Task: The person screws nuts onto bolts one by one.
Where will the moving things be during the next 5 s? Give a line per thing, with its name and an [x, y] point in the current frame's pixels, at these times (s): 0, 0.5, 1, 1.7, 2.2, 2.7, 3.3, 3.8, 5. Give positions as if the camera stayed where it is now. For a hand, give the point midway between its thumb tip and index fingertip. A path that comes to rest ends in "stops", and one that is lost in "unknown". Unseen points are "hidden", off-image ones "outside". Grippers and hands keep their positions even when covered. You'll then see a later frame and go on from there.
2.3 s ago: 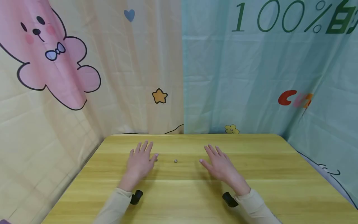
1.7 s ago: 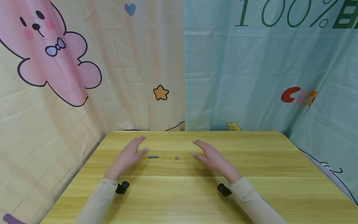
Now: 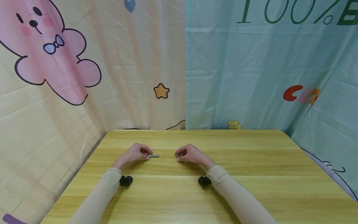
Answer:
silver metal bolt: [154, 156] [154, 156] [154, 156] [156, 152] [159, 149] [161, 146] [164, 145] [165, 145] [177, 139]
small silver hex nut: [177, 157] [178, 157] [177, 157] [178, 157] [178, 157] [178, 157] [185, 149] [194, 146] [202, 141]
left hand: [148, 157] [149, 158] [149, 157] [150, 154] [154, 150] [156, 148] [159, 147] [161, 146] [172, 140]
right hand: [175, 158] [175, 159] [175, 159] [175, 159] [176, 159] [176, 158] [183, 151] [192, 147] [200, 142]

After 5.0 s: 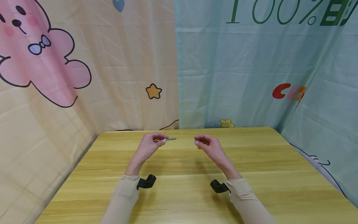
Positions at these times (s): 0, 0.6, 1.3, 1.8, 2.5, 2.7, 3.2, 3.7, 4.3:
silver metal bolt: [170, 139] [176, 137] [179, 136] [184, 137] stops
left hand: [165, 140] [172, 138] [174, 137] [179, 138] stops

